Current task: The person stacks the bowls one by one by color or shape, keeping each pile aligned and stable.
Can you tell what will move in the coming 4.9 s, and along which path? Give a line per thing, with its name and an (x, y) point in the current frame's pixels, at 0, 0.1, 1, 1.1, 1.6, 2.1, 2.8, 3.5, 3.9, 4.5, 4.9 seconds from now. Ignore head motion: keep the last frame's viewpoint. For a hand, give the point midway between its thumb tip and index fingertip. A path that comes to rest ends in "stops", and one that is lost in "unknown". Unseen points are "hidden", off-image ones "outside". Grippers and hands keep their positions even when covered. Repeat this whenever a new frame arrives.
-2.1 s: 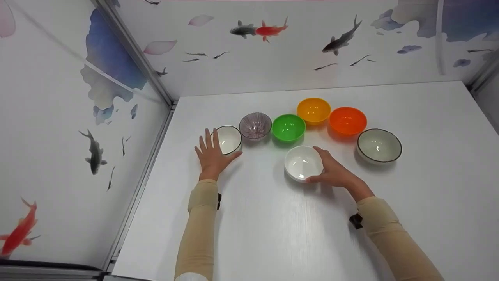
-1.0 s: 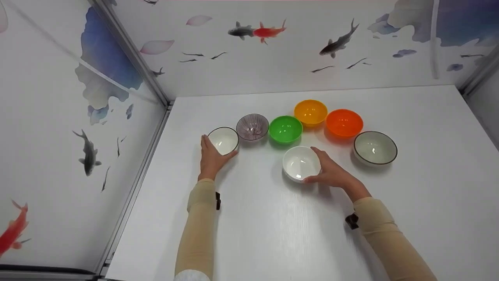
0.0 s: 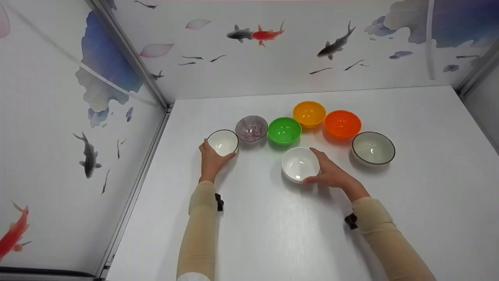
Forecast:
white bowl with dark rim: (223, 144) (223, 144) (220, 145) (221, 145) (222, 147) (225, 148) (228, 150) (232, 149) (236, 148) (240, 149) (244, 149)

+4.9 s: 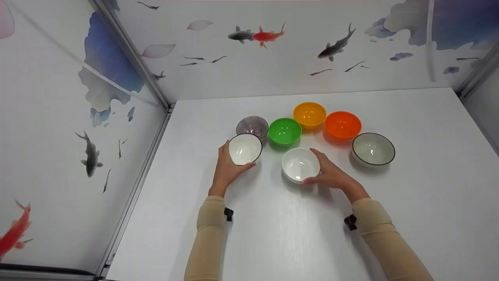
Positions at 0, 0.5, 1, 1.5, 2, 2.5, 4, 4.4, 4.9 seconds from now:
white bowl with dark rim: (245, 149) (251, 149) (264, 149) (281, 150) (292, 154) (299, 158) (303, 160) stops
left hand: (246, 152) (251, 152) (264, 152) (280, 153) (291, 156) (297, 160) (301, 162) stops

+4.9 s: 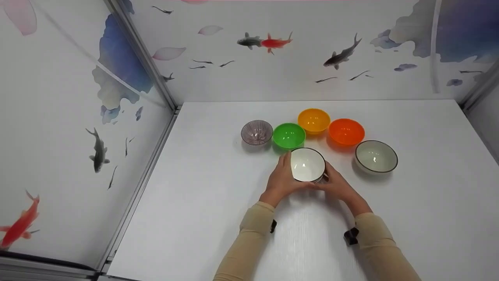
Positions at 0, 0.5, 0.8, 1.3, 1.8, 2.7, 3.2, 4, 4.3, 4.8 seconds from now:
left hand: (305, 167) (300, 160) (295, 159) (288, 159) (278, 157) (265, 150) (261, 145) (257, 142) (256, 141) (253, 140)

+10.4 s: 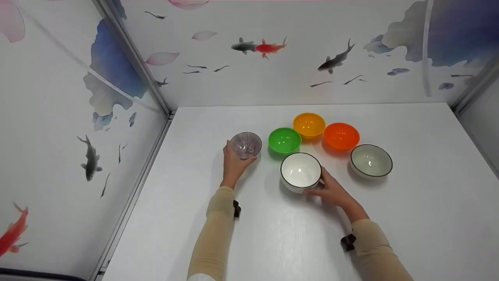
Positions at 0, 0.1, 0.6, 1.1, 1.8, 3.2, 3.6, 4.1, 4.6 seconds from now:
purple ribbed glass bowl: (246, 146) (246, 146) (248, 145) (252, 147) (255, 148) (264, 148) (268, 148) (274, 149) (280, 151)
left hand: (246, 150) (246, 149) (248, 149) (251, 150) (254, 152) (264, 152) (267, 151) (272, 151) (278, 152)

